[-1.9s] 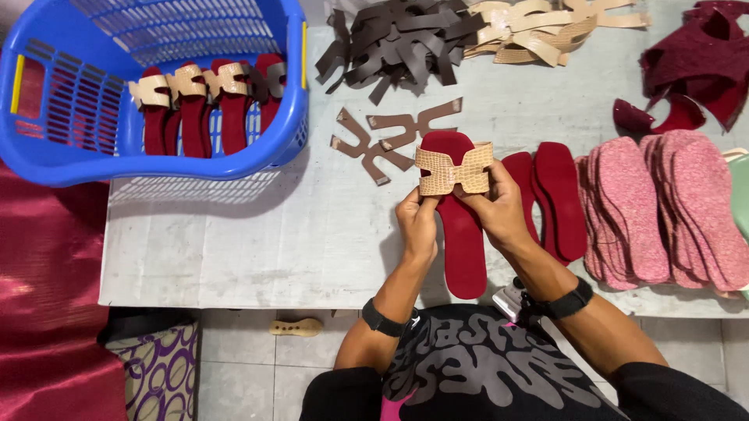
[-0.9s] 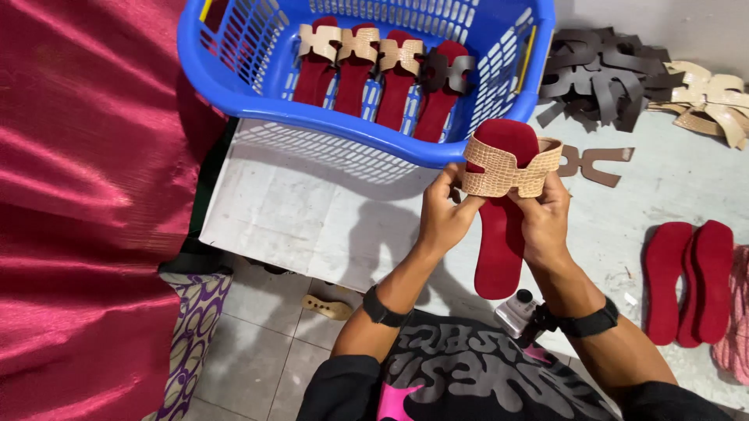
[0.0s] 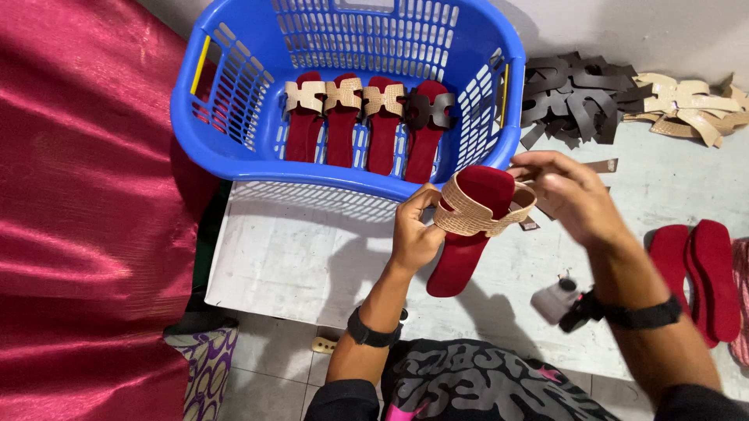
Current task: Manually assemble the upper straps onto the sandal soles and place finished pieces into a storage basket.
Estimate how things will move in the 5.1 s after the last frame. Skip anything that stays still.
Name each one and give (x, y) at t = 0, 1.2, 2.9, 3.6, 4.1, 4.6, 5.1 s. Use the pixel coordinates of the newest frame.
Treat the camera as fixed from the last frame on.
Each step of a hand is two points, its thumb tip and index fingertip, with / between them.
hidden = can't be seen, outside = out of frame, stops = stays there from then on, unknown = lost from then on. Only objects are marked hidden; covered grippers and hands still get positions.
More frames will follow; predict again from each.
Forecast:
red sandal with tan textured strap: (470, 228) (449, 235) (470, 72) (440, 140) (448, 146) (441, 145) (421, 112)
left hand: (453, 212)/(444, 213) (445, 219)/(446, 208) (382, 179)/(386, 154) (344, 225)/(355, 221) (344, 222)/(354, 220) (352, 213)/(361, 212) (342, 179)/(348, 171)
right hand: (543, 186)/(519, 159) (485, 208)/(472, 191) (520, 16)/(513, 11) (449, 57)/(457, 61) (458, 96)/(466, 97) (452, 93)/(453, 93) (415, 47)/(405, 41)

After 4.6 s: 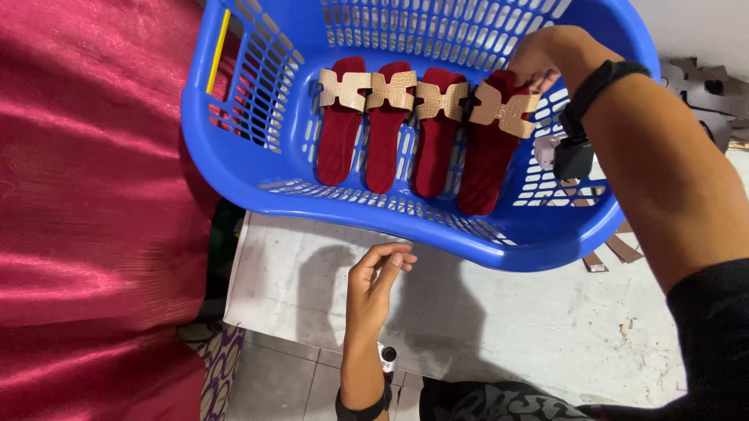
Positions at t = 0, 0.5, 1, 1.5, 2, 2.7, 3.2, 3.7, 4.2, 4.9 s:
red sandal with tan textured strap: (491, 143) (499, 125) (593, 303) (655, 370) (614, 327) (619, 370) (638, 381) (637, 381) (643, 369) (622, 349)
left hand: (400, 254)/(410, 250) (399, 227)/(406, 214) (484, 221)/(505, 203) (578, 298)/(571, 304) (548, 286)/(546, 281) (570, 306)/(561, 308) (597, 320)/(592, 317) (588, 333)/(573, 316) (590, 300)/(591, 302) (613, 314)/(607, 277)
right hand: (514, 79)/(512, 78) (507, 34)/(489, 23) (591, 209)/(553, 200) (645, 307)/(614, 293) (707, 316)/(685, 274) (650, 359)/(631, 313) (641, 346)/(628, 324) (638, 349)/(628, 330) (646, 331)/(634, 315) (644, 311)/(633, 300)

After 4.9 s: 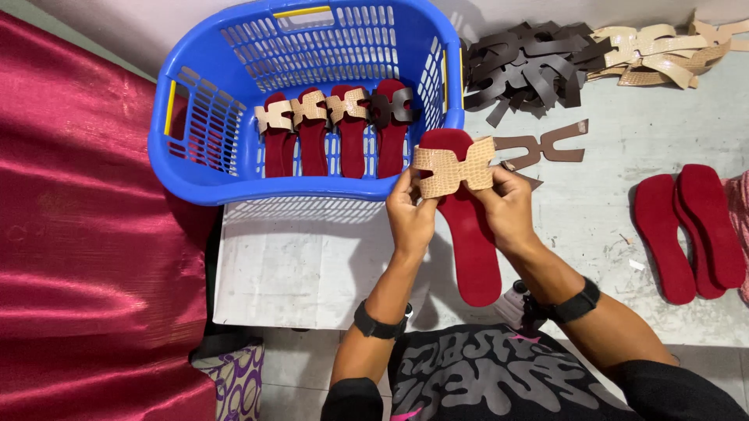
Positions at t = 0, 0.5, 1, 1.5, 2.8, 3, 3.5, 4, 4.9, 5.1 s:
red sandal with tan textured strap: (465, 214) (435, 170) (335, 90) (336, 74) (345, 137) (345, 138) (345, 143) (339, 134) stops
left hand: (446, 187)/(434, 162) (401, 138)/(395, 122) (308, 55)/(304, 16) (325, 39)/(324, 40) (333, 127)/(332, 100) (334, 110)/(331, 108) (329, 90)/(322, 113) (321, 98)/(308, 102) outside (388, 106)/(389, 111)
right hand: (470, 181)/(464, 177) (436, 138)/(432, 129) (351, 6)/(339, 10) outside/(345, 23) (348, 90)/(353, 108) (347, 94)/(352, 113) (346, 101)/(351, 111) (344, 86)/(357, 103) (446, 12)/(437, 7) (602, 152)/(596, 141)

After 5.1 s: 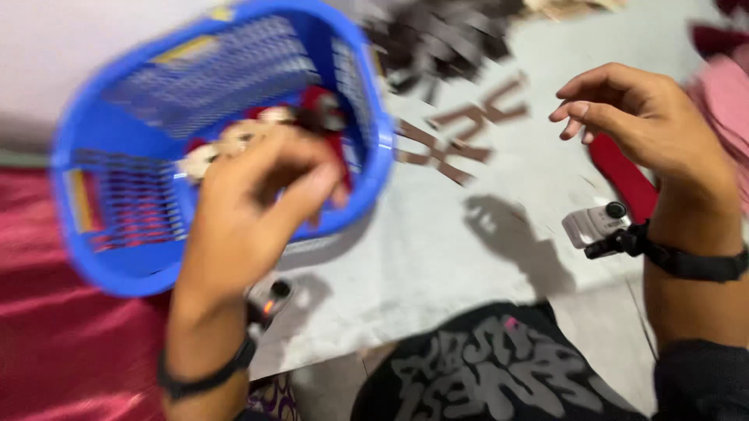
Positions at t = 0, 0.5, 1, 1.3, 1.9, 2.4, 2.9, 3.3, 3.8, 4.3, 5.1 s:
red sandal sole: hidden (734, 142) (732, 135) outside (574, 192) (500, 224) (489, 203) (504, 192) (513, 199) (559, 211) (539, 186)
beige H-shaped strap: outside outside outside outside outside outside outside outside outside outside (554, 45)
left hand: (324, 181)/(327, 182) (492, 234)/(493, 236) (638, 182)/(637, 188) (655, 168)/(641, 162) (540, 180)/(542, 178) (484, 192)/(483, 187) (479, 179)/(481, 180) (494, 169)/(492, 170) (504, 172)/(503, 170) (550, 174)/(542, 164) (526, 158)/(519, 156)
right hand: (575, 114)/(564, 102) outside (727, 173)/outside (730, 173)/outside (606, 213)/(610, 190) (608, 37)/(608, 41) outside outside outside outside (553, 19)/(559, 24)

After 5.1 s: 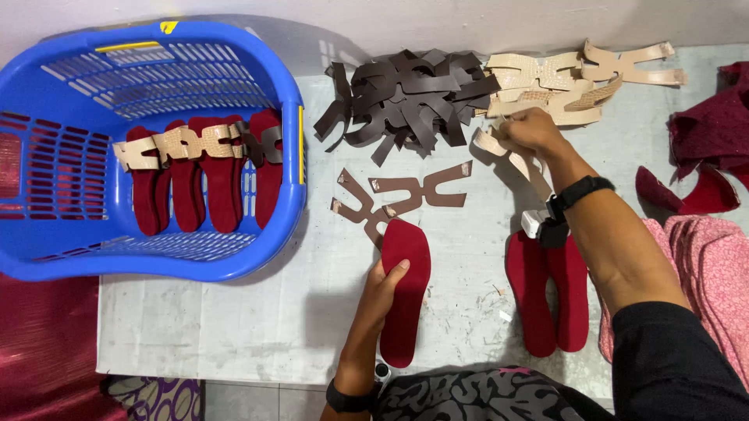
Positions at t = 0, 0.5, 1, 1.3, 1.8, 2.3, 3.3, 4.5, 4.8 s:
red sandal sole: (405, 292) (414, 287) (414, 286) (440, 285) (483, 311) (505, 326) (520, 372) (532, 380) (531, 384)
beige H-shaped strap: (511, 146) (503, 153) (519, 127) (582, 159) (510, 242) (518, 251) (533, 298) (539, 314) (535, 314)
left hand: (405, 261)/(409, 253) (415, 256)/(419, 249) (413, 259)/(419, 246) (432, 268)/(431, 240) (476, 288)/(474, 266) (494, 305)/(500, 285) (514, 339)/(521, 330) (518, 376)/(510, 356) (495, 365)/(487, 336)
right hand: (501, 130)/(508, 135) (504, 133)/(501, 142) (523, 126)/(533, 132) (603, 175)/(595, 154) (549, 285)/(543, 289) (550, 306)/(546, 295) (554, 354)/(569, 320) (560, 356)/(571, 358) (555, 354)/(566, 357)

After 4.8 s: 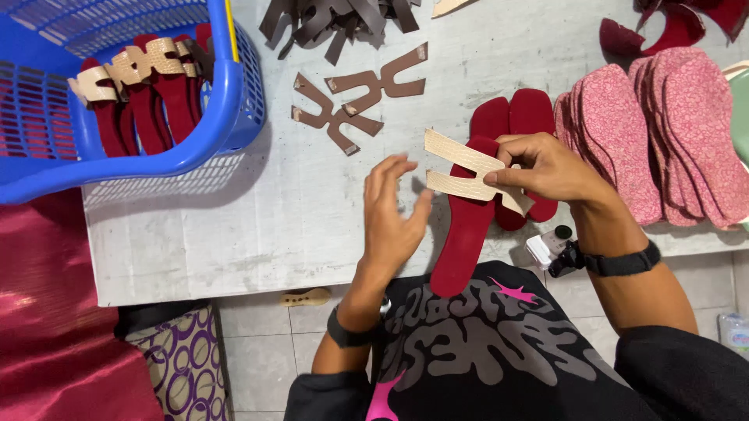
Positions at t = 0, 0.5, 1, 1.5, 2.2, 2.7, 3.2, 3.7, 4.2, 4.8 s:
red sandal sole: (469, 218) (464, 222) (458, 224) (455, 226) (446, 225) (452, 229) (446, 226) (443, 224) (443, 224) (447, 228)
beige H-shaped strap: (489, 178) (478, 182) (468, 185) (462, 184) (454, 182) (455, 199) (453, 204) (450, 201) (450, 201) (458, 199)
left hand: (425, 195)/(413, 166) (453, 177)/(444, 149) (448, 173)/(443, 152) (447, 169)/(442, 152) (428, 171)/(427, 155) (438, 176)/(436, 164) (425, 174)/(423, 161) (422, 171)/(423, 159) (427, 171)/(425, 160) (442, 172)/(435, 161)
right hand: (488, 182)/(501, 185) (480, 187)/(499, 187) (471, 187)/(492, 185) (464, 189)/(482, 183) (502, 136)/(499, 126) (484, 162)/(479, 141) (478, 165)/(469, 159) (471, 164)/(456, 157) (468, 169)/(453, 160) (462, 171)/(453, 164)

